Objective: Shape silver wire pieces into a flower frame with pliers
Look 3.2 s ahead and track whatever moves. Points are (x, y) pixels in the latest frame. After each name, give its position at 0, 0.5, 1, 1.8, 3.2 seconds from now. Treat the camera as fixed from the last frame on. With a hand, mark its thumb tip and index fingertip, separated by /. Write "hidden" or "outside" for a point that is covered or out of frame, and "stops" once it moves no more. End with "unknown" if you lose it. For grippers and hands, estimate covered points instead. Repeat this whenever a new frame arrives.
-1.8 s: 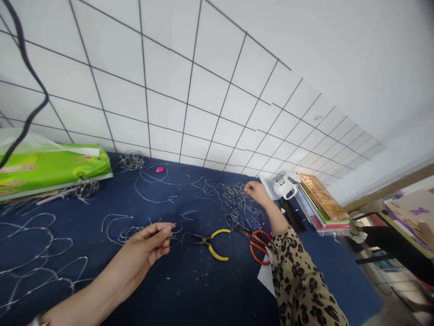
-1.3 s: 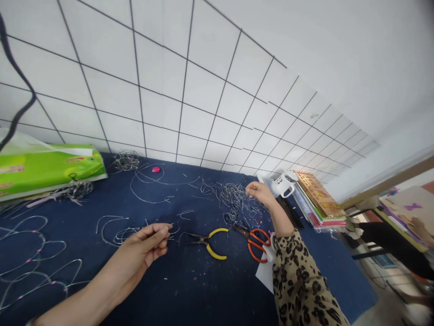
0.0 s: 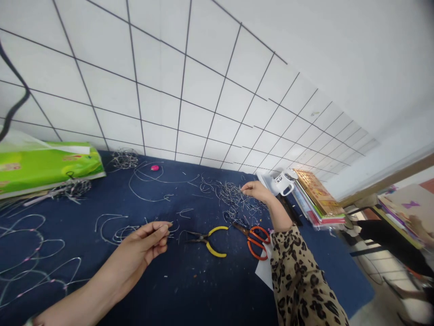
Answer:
short silver wire piece: hidden hidden hidden (252, 184) (240, 194)
right hand: (245, 193)/(242, 192) (247, 191)/(246, 191) (247, 191)/(246, 190) (254, 185)/(253, 184) (245, 193)/(244, 192)

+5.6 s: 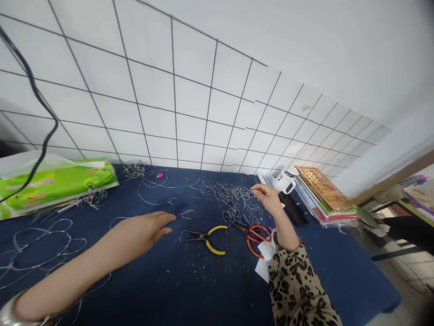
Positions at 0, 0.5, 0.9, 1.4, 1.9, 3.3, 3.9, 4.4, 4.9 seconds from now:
short silver wire piece: (250, 191) (240, 195) (231, 200) (232, 201) (228, 208) (227, 204) (224, 200) (221, 203) (220, 208)
left hand: (178, 230)/(182, 218) (233, 200)/(234, 200) (229, 203)/(229, 205) (225, 204)/(223, 209) (225, 205)/(224, 209) (225, 203)/(225, 206) (222, 201)/(221, 205) (218, 204)/(221, 204) (219, 210)/(220, 211)
right hand: (255, 192)/(252, 190) (249, 195)/(245, 193) (237, 201)/(233, 201) (239, 198)/(238, 201) (232, 211)/(230, 213) (232, 205)/(231, 206) (243, 198)/(243, 199) (235, 229)/(239, 229) (241, 226)/(241, 226)

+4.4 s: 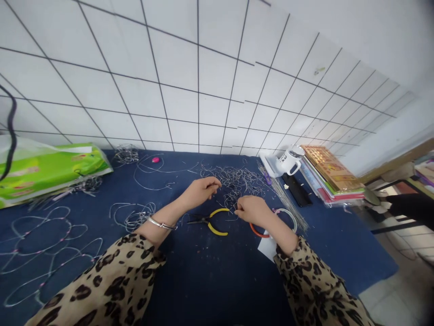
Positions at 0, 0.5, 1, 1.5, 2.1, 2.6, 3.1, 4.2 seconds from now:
short silver wire piece: (221, 186) (220, 192) (223, 186) (204, 167) (158, 198) hidden hidden hidden
left hand: (218, 187)/(222, 187) (219, 193)/(221, 195) (226, 184)/(228, 194) (199, 164)/(202, 166) (158, 202)/(160, 201) unknown
right hand: (238, 212)/(241, 211) (243, 208)/(243, 208) (227, 190)/(228, 191) (223, 206)/(228, 205) (224, 207)/(224, 204) (240, 190)/(238, 191) (207, 194)/(206, 195) (226, 203)/(224, 201)

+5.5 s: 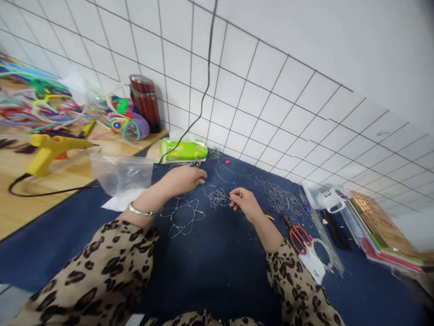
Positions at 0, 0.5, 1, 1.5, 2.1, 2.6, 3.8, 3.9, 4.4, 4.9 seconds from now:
left hand: (205, 181)/(206, 179) (209, 190)/(211, 186) unknown
right hand: (233, 196)/(231, 195) (258, 216)/(257, 211) (263, 223)/(261, 215) (260, 227)/(261, 215) (259, 225)/(261, 214) (259, 225)/(261, 215) (259, 224)/(261, 215) (260, 224)/(261, 215) (262, 224)/(261, 221) (238, 208)/(235, 209)

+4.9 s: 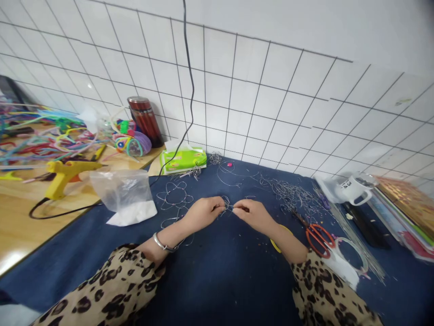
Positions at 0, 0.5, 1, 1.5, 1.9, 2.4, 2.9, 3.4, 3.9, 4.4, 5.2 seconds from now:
left hand: (224, 207)/(223, 211) (228, 208)/(229, 212) (229, 208)/(228, 212) (229, 205)/(233, 201) (233, 211)/(239, 206) (233, 215)/(239, 211) (230, 218)/(235, 211) (228, 218)/(234, 211) (228, 218)/(234, 210) (228, 219)/(235, 211) (226, 218)/(232, 208)
right hand: (239, 209)/(236, 211) (239, 204)/(237, 207) (239, 206)/(236, 209) (242, 205)/(239, 208) (234, 215)/(233, 219) (230, 223)/(229, 230) (227, 222)/(227, 229) (228, 223)/(226, 229) (229, 223)/(226, 227) (228, 223)/(226, 229) (227, 219)/(227, 228)

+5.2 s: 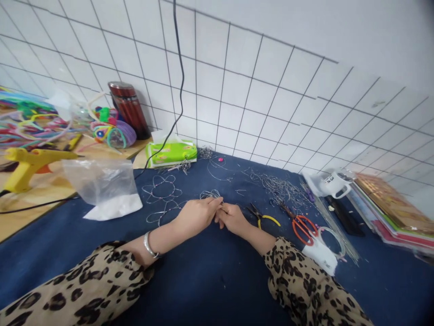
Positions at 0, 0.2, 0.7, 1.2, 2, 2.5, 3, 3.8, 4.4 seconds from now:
yellow-handled pliers: (260, 217) (260, 217) (260, 217) (260, 217) (260, 217) (260, 217) (260, 217) (252, 199) (241, 204)
short silver wire piece: hidden hidden hidden hidden hidden hidden (221, 199) (241, 205) (238, 210)
left hand: (217, 209)/(223, 199) (218, 208)/(223, 200) (216, 209)/(223, 201) (216, 208)/(223, 200) (215, 207)/(225, 198) (216, 200)/(222, 201) (216, 201)/(221, 197) (237, 204)/(239, 208) (236, 209)/(239, 211)
right hand: (218, 210)/(218, 219) (218, 207)/(218, 216) (219, 210)/(217, 216) (221, 212)/(217, 216) (218, 209)/(217, 216) (219, 213)/(215, 216) (261, 228)/(258, 213) (250, 199)/(247, 201) (240, 211)/(237, 207)

